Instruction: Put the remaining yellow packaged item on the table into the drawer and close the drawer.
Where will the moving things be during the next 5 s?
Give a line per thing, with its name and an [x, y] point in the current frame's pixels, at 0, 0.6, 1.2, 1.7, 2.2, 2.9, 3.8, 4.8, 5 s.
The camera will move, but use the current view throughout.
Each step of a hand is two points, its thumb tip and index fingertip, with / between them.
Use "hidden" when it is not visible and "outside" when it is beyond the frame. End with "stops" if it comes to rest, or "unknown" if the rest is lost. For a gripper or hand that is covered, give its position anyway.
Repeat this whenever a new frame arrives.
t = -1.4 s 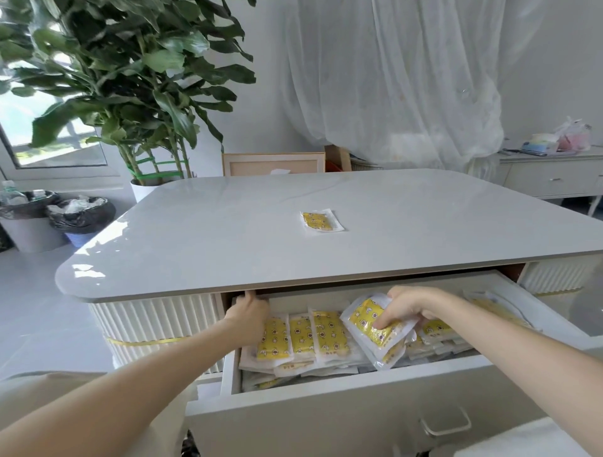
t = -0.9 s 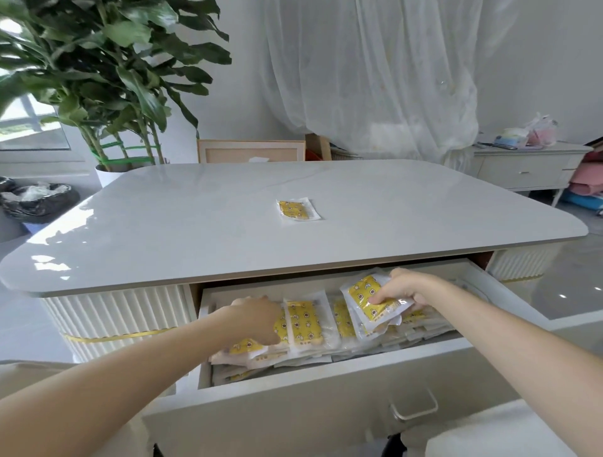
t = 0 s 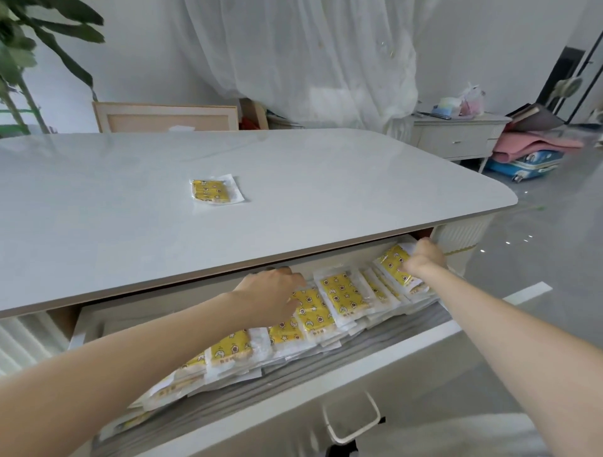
bunch of yellow packets: [399, 265] [407, 257] [400, 295] [392, 292] [381, 288] stops
single yellow packet: [214, 190] [214, 190] [214, 190] [214, 190] [189, 200] [215, 261] [258, 313] [312, 299] [319, 315]
left hand: [298, 293]/[307, 278] [286, 301]/[297, 285] [283, 296]/[294, 285] [153, 209]/[164, 202] [104, 213]/[119, 197] [182, 257]/[189, 230] [212, 248]/[219, 254] [259, 267]/[274, 240] [250, 273]/[256, 236]
right hand: [403, 269]/[422, 248] [413, 249]/[421, 250] [373, 290]/[367, 283] [249, 209]/[249, 204] [168, 207]/[188, 211] [203, 268]/[221, 236] [267, 316]/[281, 303] [327, 312]/[317, 298] [299, 303]/[290, 294]

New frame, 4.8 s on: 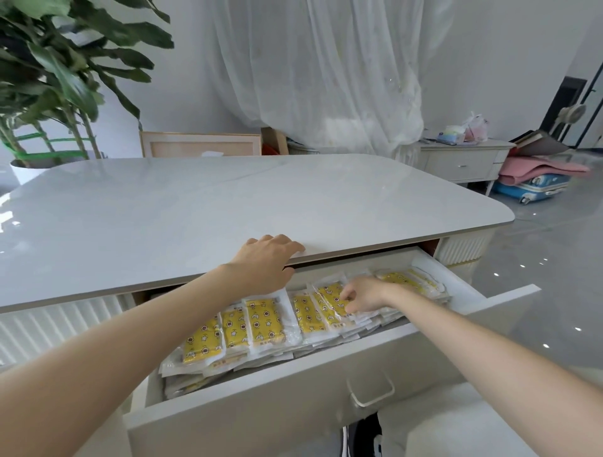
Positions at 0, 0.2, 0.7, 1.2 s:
white drawer with handle: [339, 363] [339, 363] [338, 364] [330, 328]
left hand: [296, 264]/[306, 243] [290, 267]/[293, 239] [233, 422]/[261, 295] [222, 350]/[232, 245]
right hand: [347, 308]/[338, 297] [327, 294]/[318, 289] [320, 387]/[305, 349] [292, 326]/[275, 251]

